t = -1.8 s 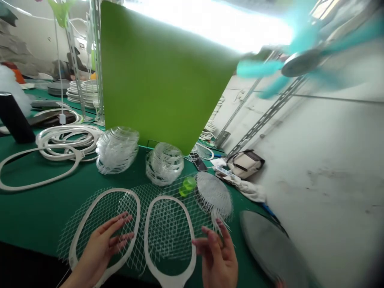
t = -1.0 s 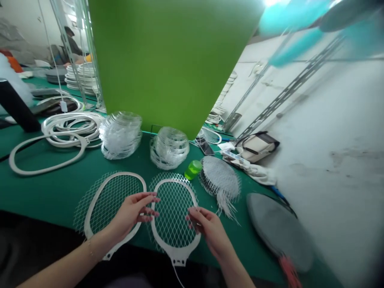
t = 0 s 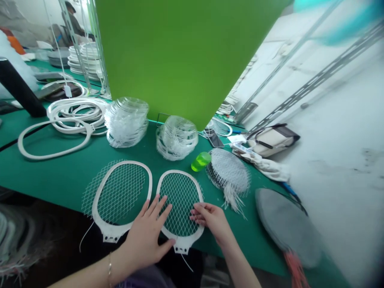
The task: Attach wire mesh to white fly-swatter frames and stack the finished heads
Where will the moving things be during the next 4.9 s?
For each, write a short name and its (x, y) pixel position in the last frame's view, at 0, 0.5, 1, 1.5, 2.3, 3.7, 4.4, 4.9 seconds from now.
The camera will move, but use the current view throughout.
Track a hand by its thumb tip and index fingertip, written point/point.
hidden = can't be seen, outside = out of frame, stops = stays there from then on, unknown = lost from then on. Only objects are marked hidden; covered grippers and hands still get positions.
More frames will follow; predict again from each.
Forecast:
coarse wire mesh with white lead: (115, 193) (115, 193) (111, 192) (126, 194) (125, 195) (121, 188) stops
clear ribbed plastic spacer: hidden hidden hidden hidden hidden hidden (179, 132) (187, 120)
left hand: (174, 239)/(174, 205) (166, 227)/(166, 194) (96, 180)/(92, 181) (96, 190)/(93, 181) (109, 232)/(113, 198) (162, 252)/(173, 223) (112, 123)/(120, 119) (102, 107)/(113, 106)
right hand: (190, 202)/(193, 207) (190, 211)/(192, 207) (144, 211)/(144, 205) (144, 193)/(148, 198) (141, 193)/(146, 197) (188, 199)/(188, 198) (186, 148)/(179, 145) (195, 148)/(184, 134)

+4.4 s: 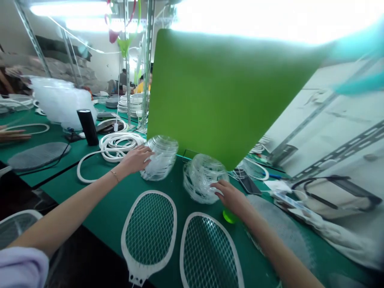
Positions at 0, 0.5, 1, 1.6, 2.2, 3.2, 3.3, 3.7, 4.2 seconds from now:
clear ribbed plastic spacer: (161, 149) (159, 150) (157, 218) (151, 226) (150, 230) (150, 230) (151, 230) (150, 229) (148, 224)
clear ribbed plastic spacer: (208, 171) (222, 166) (220, 204) (218, 264) stops
left hand: (150, 159)/(156, 154) (148, 148)/(155, 147) (114, 253)/(142, 246) (157, 209)/(159, 194) (159, 213)/(159, 199) (158, 214)/(159, 198) (158, 213)/(159, 198) (157, 215)/(159, 199) (154, 218)/(162, 199)
right hand: (218, 192)/(209, 187) (235, 201)/(224, 185) unknown

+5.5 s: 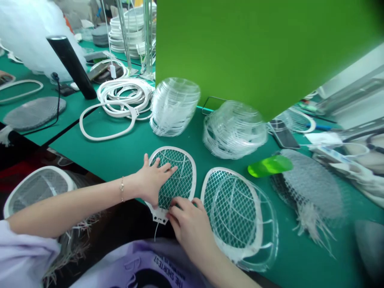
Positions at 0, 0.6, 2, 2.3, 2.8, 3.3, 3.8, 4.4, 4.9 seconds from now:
clear ribbed plastic spacer: (244, 222) (244, 222) (244, 222) (245, 224) (238, 216) (232, 212) stops
left hand: (154, 209)/(179, 168) (155, 209)/(180, 167) (156, 209)/(180, 169) (162, 210)/(183, 169) (246, 195)/(244, 175) (239, 200)/(233, 178) (243, 204)/(235, 180) stops
right hand: (169, 213)/(169, 218) (161, 208)/(168, 203) (160, 208)/(163, 203) (235, 184)/(238, 180) (261, 179)/(253, 178) (240, 176)/(232, 172) (240, 174)/(234, 174) (242, 174)/(235, 174) (243, 175)/(235, 177)

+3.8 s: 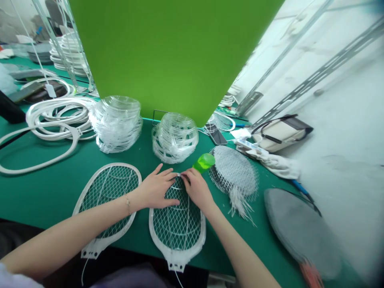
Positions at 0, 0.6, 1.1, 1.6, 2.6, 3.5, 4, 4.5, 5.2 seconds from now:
fine grey mesh with red lead: hidden hidden hidden hidden hidden (300, 227) (264, 224) (212, 219) (176, 210)
left hand: (182, 204)/(179, 182) (183, 205)/(180, 181) (182, 205)/(180, 182) (182, 220)/(188, 190) (172, 252)/(187, 199) (146, 242)/(164, 223) (150, 235)/(159, 226) (149, 239)/(155, 194) (151, 237)/(164, 208)
right hand: (184, 175)/(180, 176) (185, 175)/(181, 176) (185, 176)/(181, 179) (186, 220)/(185, 218) (181, 244)/(186, 252) (339, 241)/(354, 252) unknown

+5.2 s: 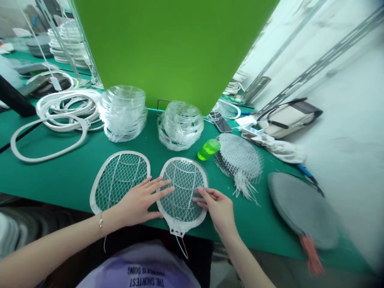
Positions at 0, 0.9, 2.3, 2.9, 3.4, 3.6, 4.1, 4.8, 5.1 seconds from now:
white swatter frame: (121, 185) (121, 185) (121, 185) (121, 185) (121, 185) (121, 185) (121, 185) (131, 181) (131, 180)
coarse wire mesh with white lead: (121, 183) (121, 183) (121, 183) (121, 183) (121, 183) (121, 183) (121, 183) (131, 179) (131, 179)
clear ribbed plastic spacer: (121, 183) (121, 183) (121, 183) (121, 183) (121, 183) (121, 183) (121, 183) (131, 179) (131, 179)
left hand: (162, 215)/(174, 189) (182, 212)/(191, 200) (177, 224)/(185, 203) (179, 224)/(185, 203) (182, 228)/(186, 203) (181, 226)/(186, 203) (181, 227)/(190, 200) (128, 221)/(148, 191) (127, 207)/(146, 195)
right hand: (195, 186)/(198, 188) (199, 195)/(201, 185) (183, 248)/(174, 241) (177, 248)/(177, 247) (189, 245)/(184, 237) (183, 245)/(179, 240) (180, 247)/(173, 242) (154, 246)/(141, 231) (141, 233)/(131, 224)

